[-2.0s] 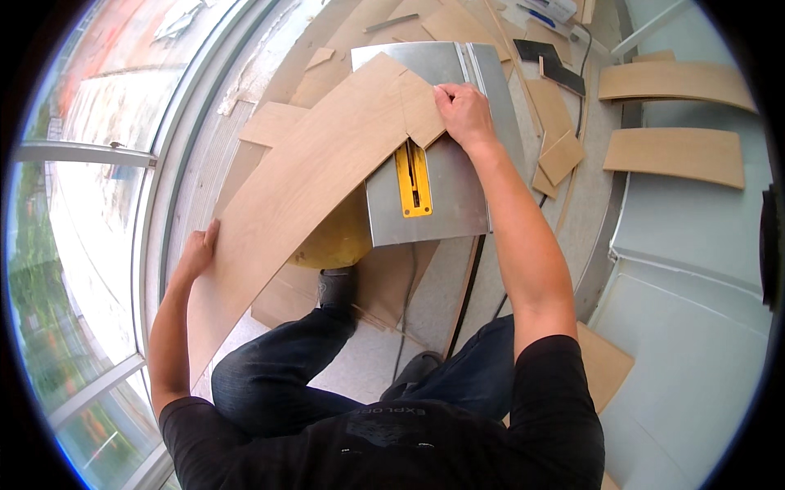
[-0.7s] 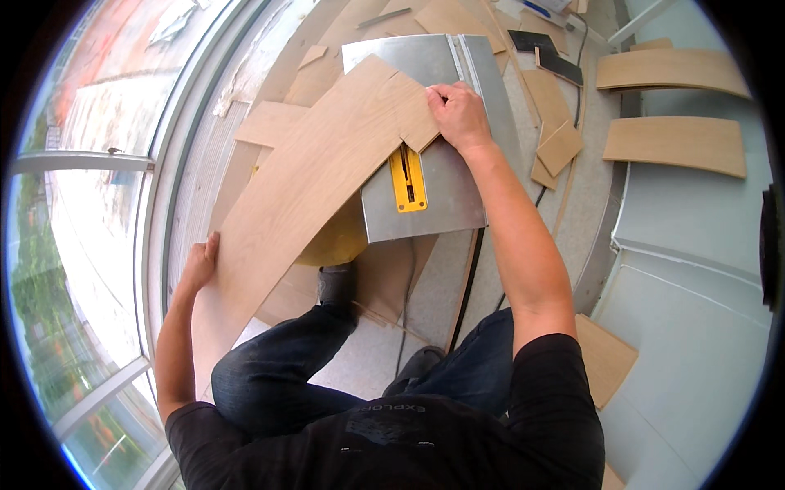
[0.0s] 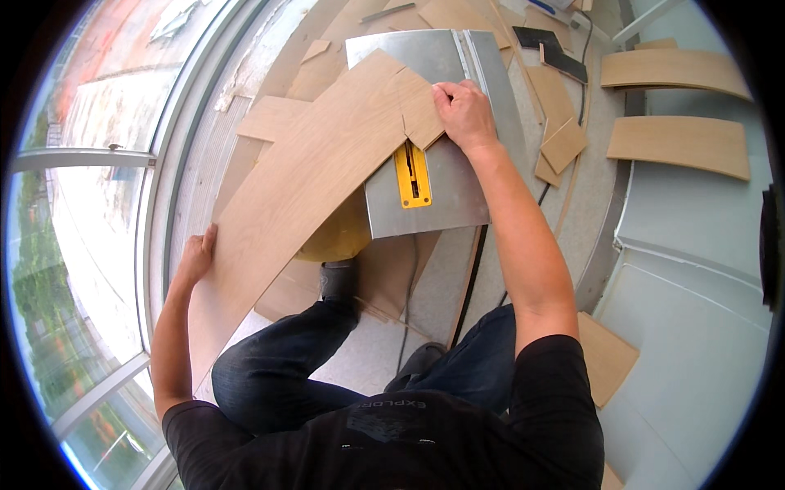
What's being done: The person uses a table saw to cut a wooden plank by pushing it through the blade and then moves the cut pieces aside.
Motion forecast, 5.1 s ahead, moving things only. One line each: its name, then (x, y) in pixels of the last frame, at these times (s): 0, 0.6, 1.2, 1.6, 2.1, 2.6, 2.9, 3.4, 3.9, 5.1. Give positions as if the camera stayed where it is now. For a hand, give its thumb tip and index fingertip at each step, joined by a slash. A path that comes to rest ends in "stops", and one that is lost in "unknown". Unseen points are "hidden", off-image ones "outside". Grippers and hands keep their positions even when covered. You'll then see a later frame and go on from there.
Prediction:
long light wooden plank: (297, 190) (298, 196) (302, 210) (303, 216) (305, 217) (304, 218) (306, 217) (307, 217) (307, 214) (305, 199)
small angled wooden offcut: (422, 113) (422, 119) (424, 133) (427, 139) (426, 142) (426, 148) (427, 147) (427, 146) (427, 141) (510, 137)
left hand: (213, 224)/(212, 249) (214, 231)/(214, 257) (218, 244)/(216, 270) (220, 251)/(218, 274) (221, 255)/(220, 279) (222, 259)/(220, 279) (223, 259)/(222, 282) (226, 258)/(225, 279) (224, 255)/(225, 279) (225, 243)/(225, 265)
right hand: (438, 88)/(437, 88) (439, 97)/(438, 96) (442, 112)/(440, 109) (445, 119)/(443, 115) (444, 123)/(445, 119) (446, 127)/(444, 124) (448, 126)/(446, 124) (447, 124)/(445, 123) (446, 120)/(445, 119) (515, 164)/(532, 156)

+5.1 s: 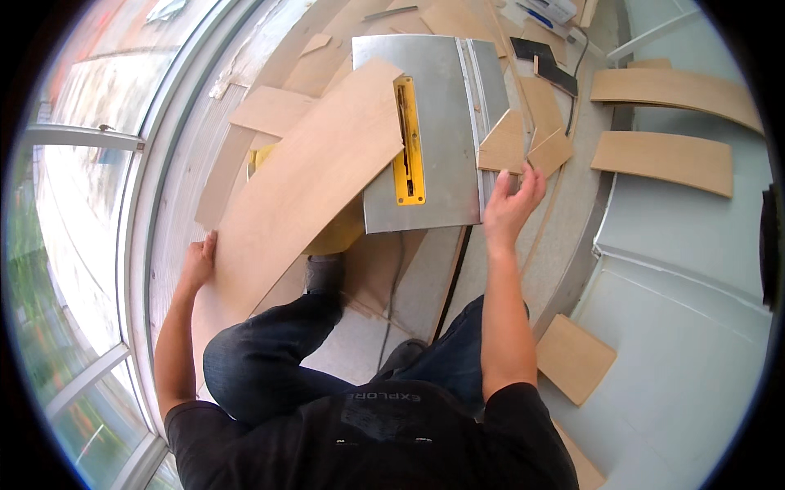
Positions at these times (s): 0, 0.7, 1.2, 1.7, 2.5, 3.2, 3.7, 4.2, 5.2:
long light wooden plank: (294, 192) (283, 169) (287, 166) (288, 166) (286, 167) (285, 164) (284, 163) stops
left hand: (213, 232)/(211, 255) (199, 211)/(196, 238) (198, 204)/(193, 232) (196, 204)/(190, 233) (195, 204)/(189, 234) (193, 202)/(185, 236) (192, 202)/(186, 233) (190, 201)/(183, 232) (192, 232)/(194, 255)
right hand: (506, 170)/(522, 164) (348, 158)/(345, 168) (351, 154)/(344, 165) (351, 154)/(344, 165) (351, 154)/(343, 163) (350, 152)/(341, 162) (349, 149)/(340, 159) (348, 148)/(339, 158) (495, 33)/(493, 32)

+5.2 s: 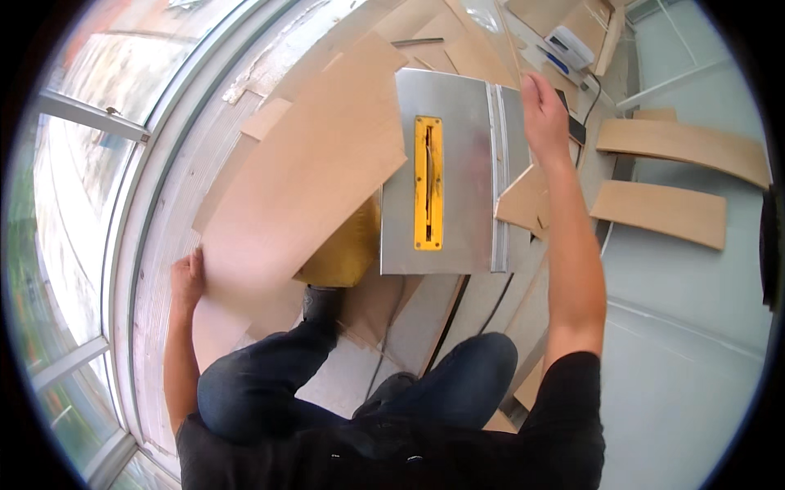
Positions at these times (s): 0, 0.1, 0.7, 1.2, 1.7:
long light wooden plank: (294, 184) (294, 181) (297, 167) (268, 155) (467, 161)
left hand: (197, 248)/(196, 270) (200, 247)/(200, 271) (204, 233)/(206, 259) (182, 208)/(194, 236) unknown
right hand: (536, 96)/(531, 91) (510, 65)/(511, 63) (447, 51)/(462, 75) (537, 297)/(560, 286) outside

